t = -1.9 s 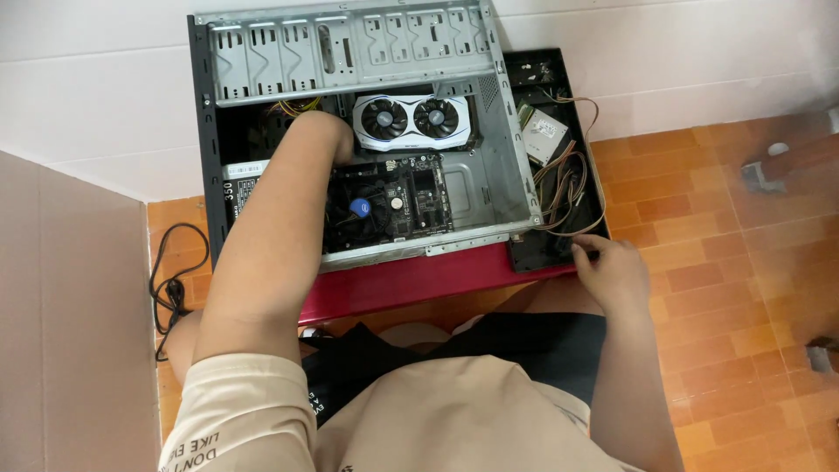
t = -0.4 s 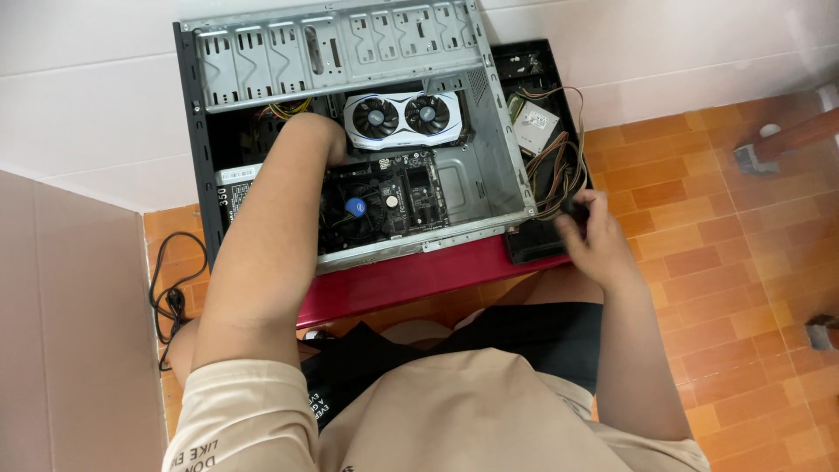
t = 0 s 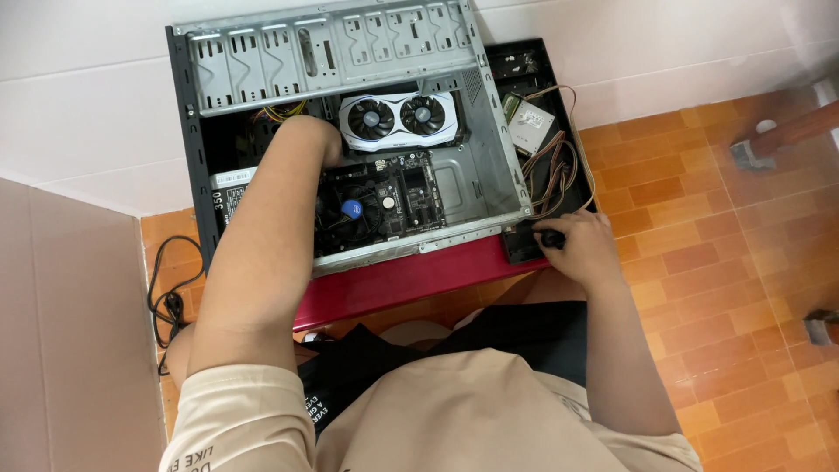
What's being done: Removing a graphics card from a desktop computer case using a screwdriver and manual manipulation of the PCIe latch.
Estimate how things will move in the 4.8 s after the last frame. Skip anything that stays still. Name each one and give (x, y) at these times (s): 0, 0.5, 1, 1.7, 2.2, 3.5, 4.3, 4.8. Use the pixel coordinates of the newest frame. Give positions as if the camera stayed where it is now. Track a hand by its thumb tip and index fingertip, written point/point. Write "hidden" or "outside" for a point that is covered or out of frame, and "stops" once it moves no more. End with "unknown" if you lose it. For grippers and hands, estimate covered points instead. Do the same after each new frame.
black-handled screwdriver: (551, 239) (542, 232) (539, 230) (544, 228) (543, 231) (460, 82) (456, 88) (454, 90)
left hand: (320, 169)/(320, 163) (321, 168)/(321, 164) (320, 166)/(321, 166) (316, 165)/(319, 163) (322, 164)/(322, 163) (391, 156)/(400, 109) (399, 158)/(409, 96) (399, 168)/(409, 112)
right hand: (544, 243)/(538, 230) (548, 239)/(533, 217) (556, 233)/(536, 219) (557, 233)/(537, 220) (549, 238)/(541, 221) (429, 60)/(432, 56) (428, 64)/(431, 58) (427, 67)/(428, 61)

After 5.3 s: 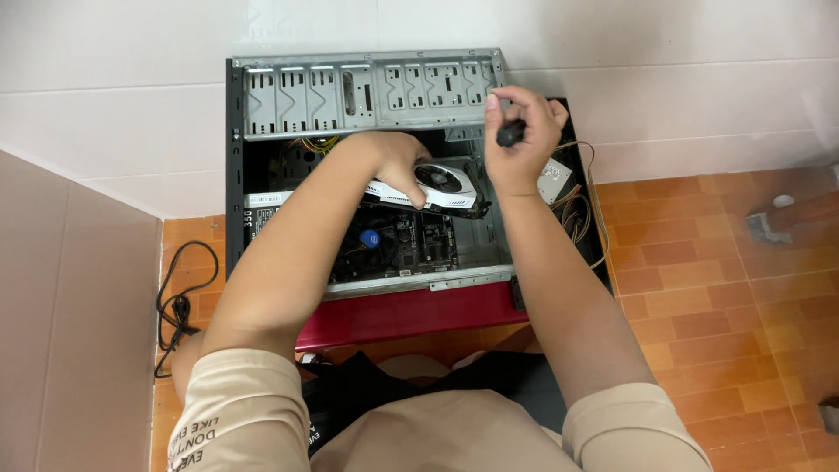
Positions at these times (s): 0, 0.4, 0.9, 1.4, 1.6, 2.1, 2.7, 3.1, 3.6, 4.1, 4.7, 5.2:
white dual-fan graphics card: (419, 184) (400, 162) (331, 63) (333, 77) stops
black-handled screwdriver: (510, 134) (542, 132) (502, 135) (466, 147) (462, 147) (460, 147) (478, 134) (485, 127) (499, 121) (497, 120) (488, 127) (477, 137)
left hand: (412, 207)/(420, 173) (391, 188)/(412, 144) (326, 119)/(345, 15) (327, 126)/(352, 36) (328, 128)/(352, 45) (393, 113)/(397, 79) (432, 128)/(438, 112) (435, 122)/(441, 110) (436, 124)/(439, 117) (436, 122)/(439, 115) (427, 126)/(434, 122) (420, 142)/(424, 143)
right hand: (491, 99)/(495, 95) (535, 93)/(538, 86) (485, 102)/(487, 96) (446, 130)/(446, 123) (442, 132)/(441, 127) (435, 139)/(435, 135) (446, 124)/(440, 119) (466, 105)/(449, 114) (539, 92)/(490, 109) (525, 93)/(486, 108) (494, 112)/(472, 119) (459, 126)/(448, 128)

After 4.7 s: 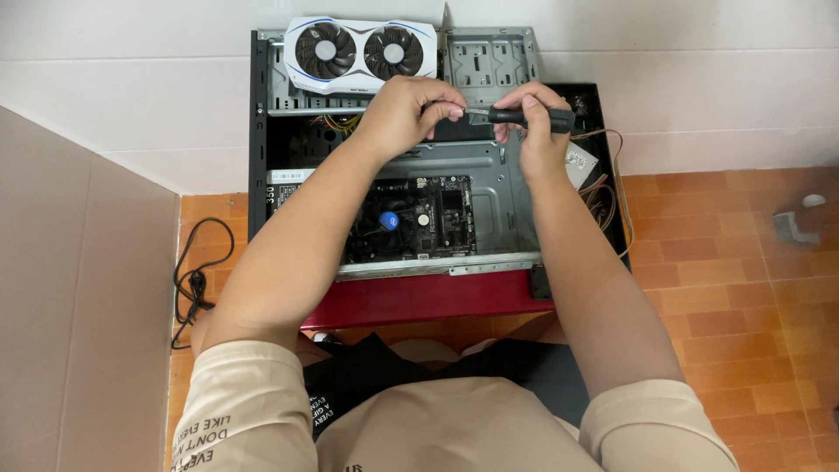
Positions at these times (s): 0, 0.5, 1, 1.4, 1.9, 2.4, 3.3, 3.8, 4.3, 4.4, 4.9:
black-handled screwdriver: (519, 117) (507, 127) (475, 144) (451, 155) (452, 152) (450, 157) (453, 155) (455, 153) (451, 154) (452, 155) (445, 156)
left hand: (455, 113)/(463, 109) (447, 129)/(451, 130) (436, 156)/(440, 157) (416, 182)/(422, 176) (412, 186)/(428, 178) (407, 183)/(430, 184) (408, 181)/(424, 180) (412, 178)/(429, 180) (410, 178)/(414, 180) (413, 178)/(418, 179) (415, 172)/(425, 178)
right hand: (526, 100)/(503, 107) (488, 114)/(476, 116) (451, 145)/(445, 140) (435, 165)/(436, 167) (437, 158)/(435, 166) (438, 163)/(435, 170) (438, 158)/(436, 164) (441, 157)/(438, 160) (434, 174)/(437, 162) (433, 170)/(438, 161) (428, 146)/(440, 160)

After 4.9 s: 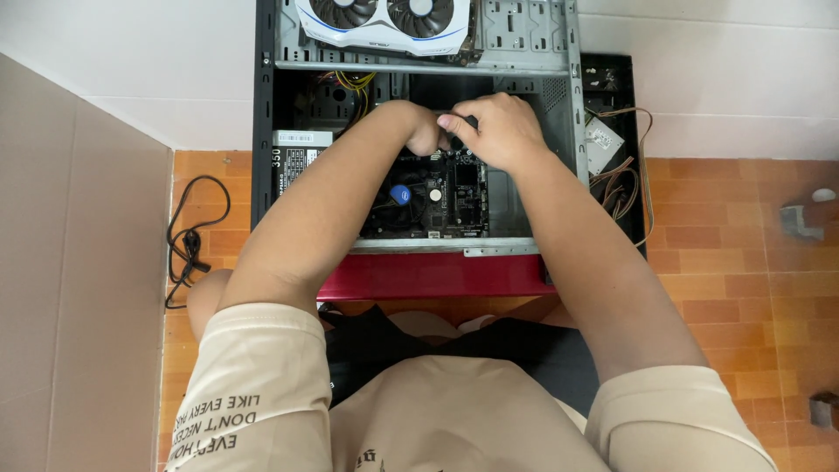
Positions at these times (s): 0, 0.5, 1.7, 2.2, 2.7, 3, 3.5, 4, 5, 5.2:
black-handled screwdriver: (464, 128) (461, 128) (457, 127) (457, 132) (456, 133) (456, 132) (454, 134) (456, 134) (448, 128) (447, 129)
right hand: (447, 116)/(458, 133) (455, 122)/(461, 112) (457, 124)/(449, 96) (457, 122)/(448, 97) (464, 114)/(454, 86) (461, 118)/(454, 100) (458, 122)/(449, 95) (459, 118)/(454, 95) (453, 125)/(449, 117) (454, 122)/(451, 122)

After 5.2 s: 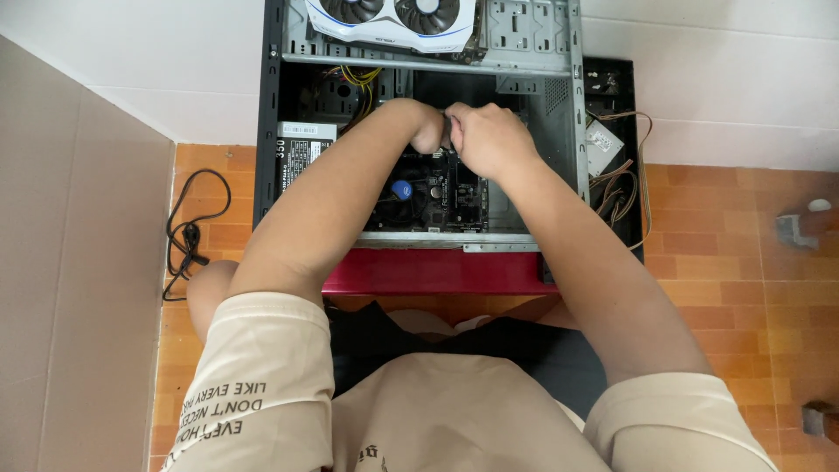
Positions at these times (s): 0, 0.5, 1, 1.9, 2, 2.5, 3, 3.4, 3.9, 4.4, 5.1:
black-handled screwdriver: (450, 130) (458, 132) (462, 131) (462, 134) (460, 136) (461, 129) (459, 129) (456, 132) (458, 132) (456, 137) (470, 127)
right hand: (457, 124)/(454, 123) (465, 122)/(464, 118) (467, 137)/(468, 118) (463, 145)/(472, 122) (461, 145)/(471, 121) (462, 134)/(480, 110) (456, 132)/(469, 113) (459, 136)/(462, 118) (457, 138)/(466, 122) (456, 127)/(470, 122) (471, 120)/(475, 119)

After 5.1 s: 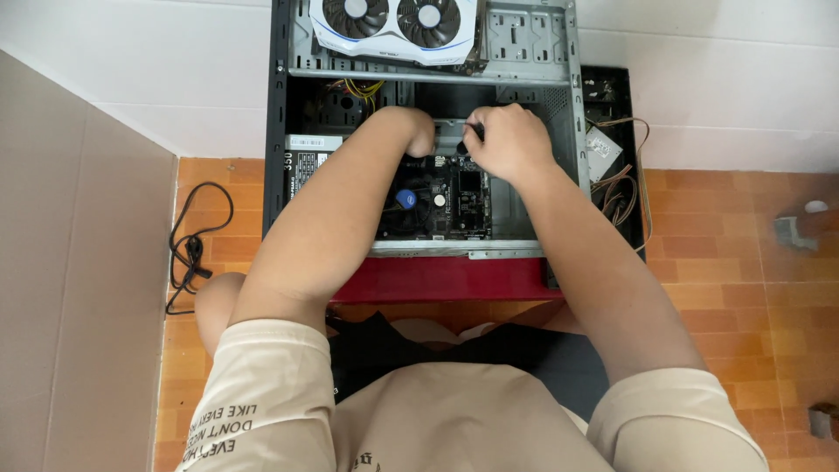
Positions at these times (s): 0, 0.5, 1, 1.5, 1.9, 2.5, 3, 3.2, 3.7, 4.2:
black-handled screwdriver: (471, 138) (516, 136) (648, 190) (662, 256) (616, 268) (603, 241) (600, 243) (599, 242) (597, 243) (621, 259)
left hand: (423, 152)/(416, 150) (424, 152)/(419, 150) (433, 157)/(427, 150) (435, 156)/(428, 148) (437, 159)/(429, 149) (439, 158)/(430, 146) stops
right hand: (472, 131)/(475, 130) (535, 142)/(524, 120) (648, 219)/(655, 195) (646, 260)/(651, 245) (611, 272)/(610, 266) (593, 250)/(605, 245) (594, 254)/(602, 245) (588, 251)/(603, 244) (582, 252)/(601, 247) (598, 276)/(604, 272)

